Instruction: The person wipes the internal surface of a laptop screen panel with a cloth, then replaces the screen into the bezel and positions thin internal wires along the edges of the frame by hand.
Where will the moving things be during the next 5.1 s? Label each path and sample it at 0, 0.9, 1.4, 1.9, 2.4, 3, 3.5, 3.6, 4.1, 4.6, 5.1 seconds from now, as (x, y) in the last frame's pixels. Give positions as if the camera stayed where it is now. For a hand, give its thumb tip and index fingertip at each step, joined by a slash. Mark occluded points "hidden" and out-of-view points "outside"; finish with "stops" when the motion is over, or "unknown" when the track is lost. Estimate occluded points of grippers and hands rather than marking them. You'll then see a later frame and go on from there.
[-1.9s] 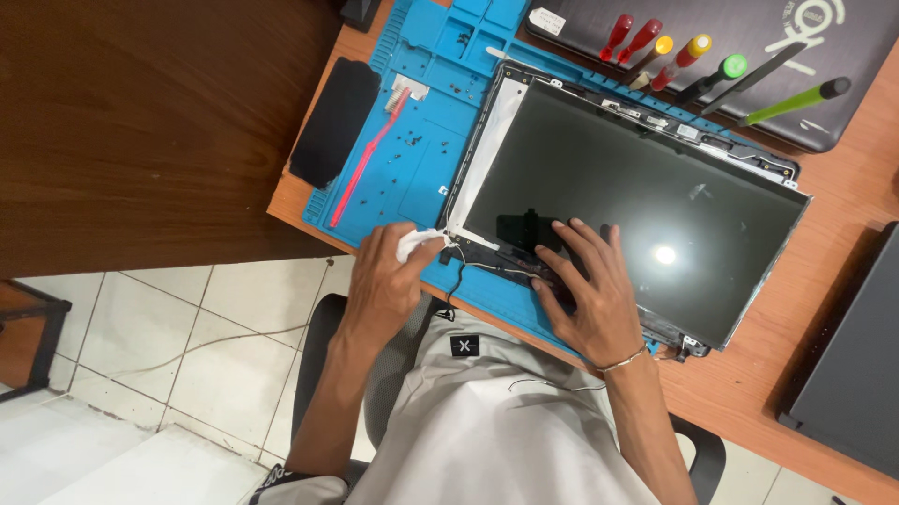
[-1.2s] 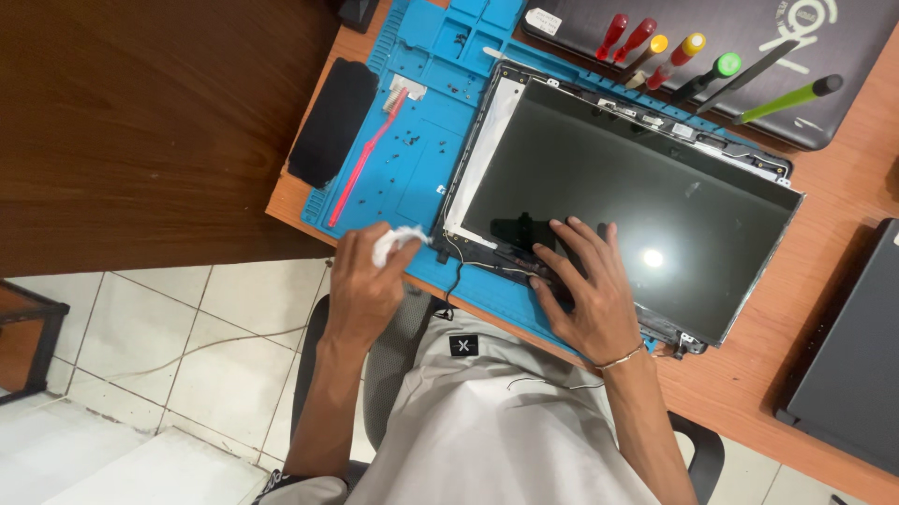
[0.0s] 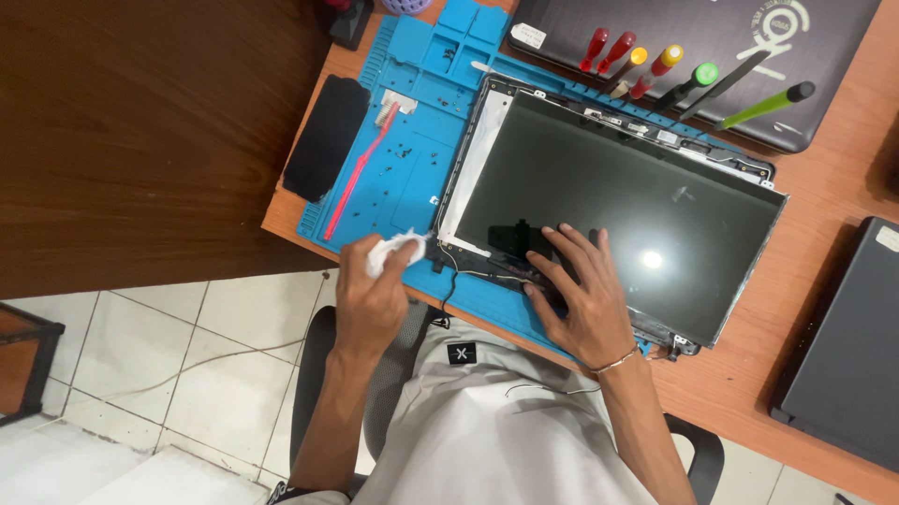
white wiping cloth: (395, 252) (446, 191) (457, 131) (470, 161) (455, 125) (492, 92) (479, 137) (486, 121) (483, 51) (486, 62) (467, 55)
left hand: (394, 263)/(410, 244) (444, 202)/(448, 184) (467, 132)/(469, 123) (476, 172)/(476, 160) (457, 134)/(460, 121) (497, 88)/(501, 76) (484, 140)/(486, 131) (487, 124)/(489, 117) (485, 61)/(494, 51) (480, 72)/(503, 62) (463, 71)/(482, 53)
right hand: (529, 288)/(531, 258) (527, 284)/(529, 252) (527, 251)/(527, 217) (529, 249)/(527, 217) (531, 252)/(529, 220) stops

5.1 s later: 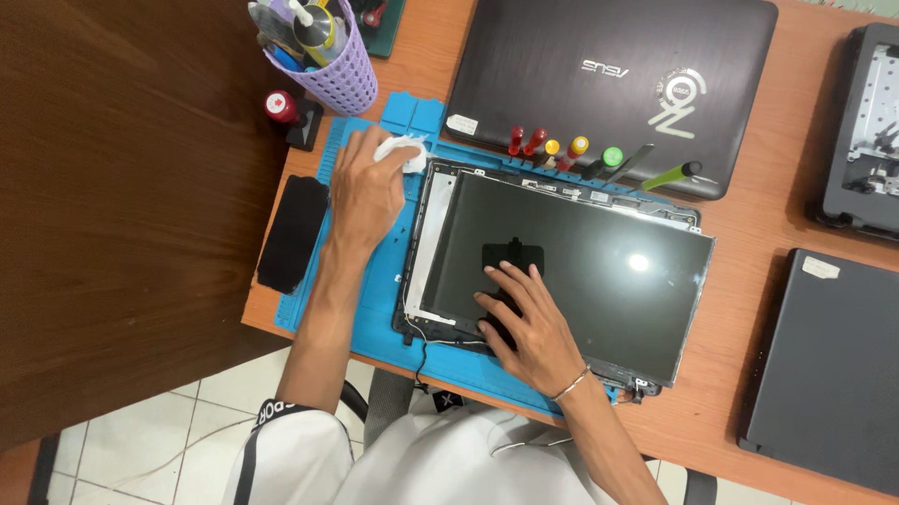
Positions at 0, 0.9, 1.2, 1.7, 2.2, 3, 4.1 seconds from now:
white wiping cloth: (403, 153) (405, 211) (401, 230) (400, 233) (390, 273) (393, 286) (409, 263)
left hand: (403, 166)/(417, 150) (397, 223)/(420, 206) (390, 250)/(413, 231) (392, 256)/(416, 230) (383, 299)/(405, 273) (394, 308)/(403, 280) (415, 284)/(422, 259)

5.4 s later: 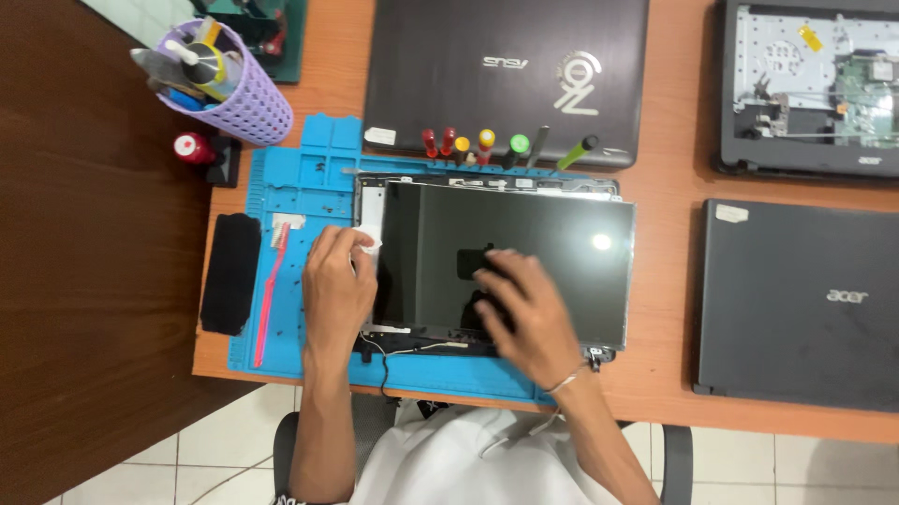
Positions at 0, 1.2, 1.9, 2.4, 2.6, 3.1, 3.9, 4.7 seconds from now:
white wiping cloth: (364, 243) (344, 265) (355, 215) (395, 230) (428, 223) (469, 219) (489, 215) (541, 205)
laptop LCD screen panel: (503, 262) (500, 268) (513, 306) (519, 348) (514, 354) (499, 362) (492, 366) (498, 373)
left hand: (358, 248)/(366, 242) (347, 246)/(346, 229) (376, 227)/(384, 194) (398, 237)/(416, 210) (417, 221)/(439, 206) (451, 218)/(477, 205) (495, 237)/(522, 221) (550, 243)/(581, 221)
right hand: (483, 305)/(483, 274) (645, 252)/(638, 232) (680, 322)/(676, 314) (683, 349)/(676, 335) (673, 364)/(679, 354) (686, 367)/(675, 360) (663, 377)/(661, 379) (673, 381)/(661, 388)

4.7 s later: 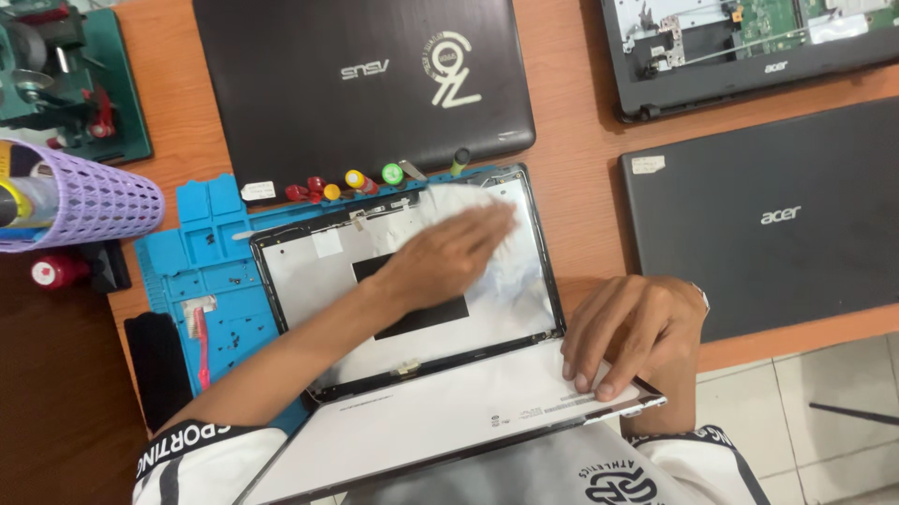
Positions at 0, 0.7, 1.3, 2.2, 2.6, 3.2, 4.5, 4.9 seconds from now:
white wiping cloth: (464, 213) (476, 222) (484, 277) (413, 228) (336, 288) (352, 333) (249, 271) (222, 185)
laptop LCD screen panel: (449, 418) (444, 431) (455, 423) (474, 408) (475, 401) (473, 401) (485, 371) (463, 291)
left hand: (484, 250)/(509, 221) (491, 267)/(516, 232) (469, 317)/(528, 304) (410, 272)/(442, 238) (334, 321)/(358, 284) (354, 353)/(365, 347) (229, 296)/(234, 278) (186, 218)/(184, 181)
right hand: (629, 377)/(616, 392) (629, 387)/(605, 389) (639, 368)/(608, 386) (646, 371)/(623, 371) (632, 368)/(614, 360) (630, 370)/(615, 364) (644, 343)/(623, 333) (616, 258)/(612, 248)

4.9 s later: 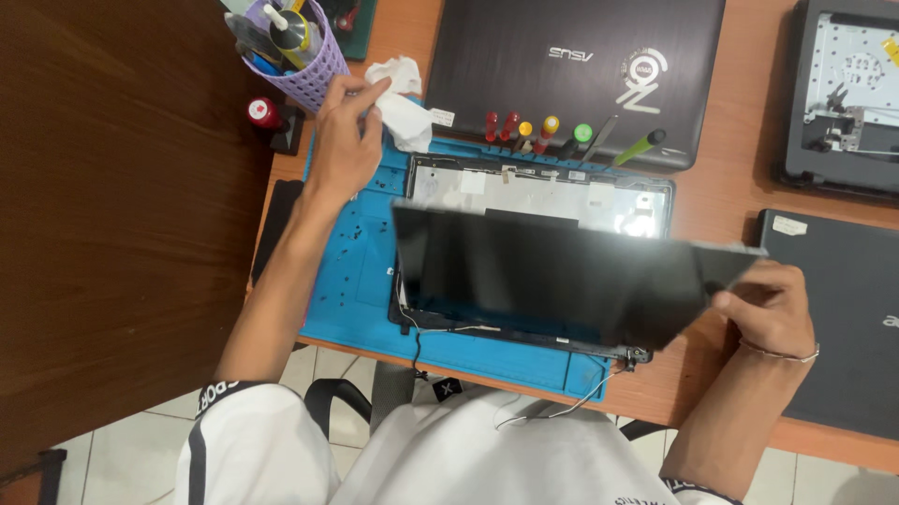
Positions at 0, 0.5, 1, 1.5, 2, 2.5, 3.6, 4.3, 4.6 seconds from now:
laptop LCD screen panel: (548, 281) (549, 255) (535, 251) (525, 247) (520, 249) (525, 260) (533, 249) stops
left hand: (373, 113)/(388, 83) (365, 146)/(365, 145) (413, 219)/(408, 210) (410, 216)/(403, 204) (425, 233)/(405, 216) (429, 240)/(412, 216) (426, 242)/(414, 217) (449, 245)/(433, 199) (530, 322)/(520, 260)
right hand: (713, 298)/(712, 289) (686, 252)/(678, 234) (666, 248)/(664, 231) (654, 235)/(664, 219) (650, 233)/(662, 225) (649, 240)/(663, 230) (653, 249)/(673, 234) (609, 281)/(655, 242) (645, 308)/(666, 273)

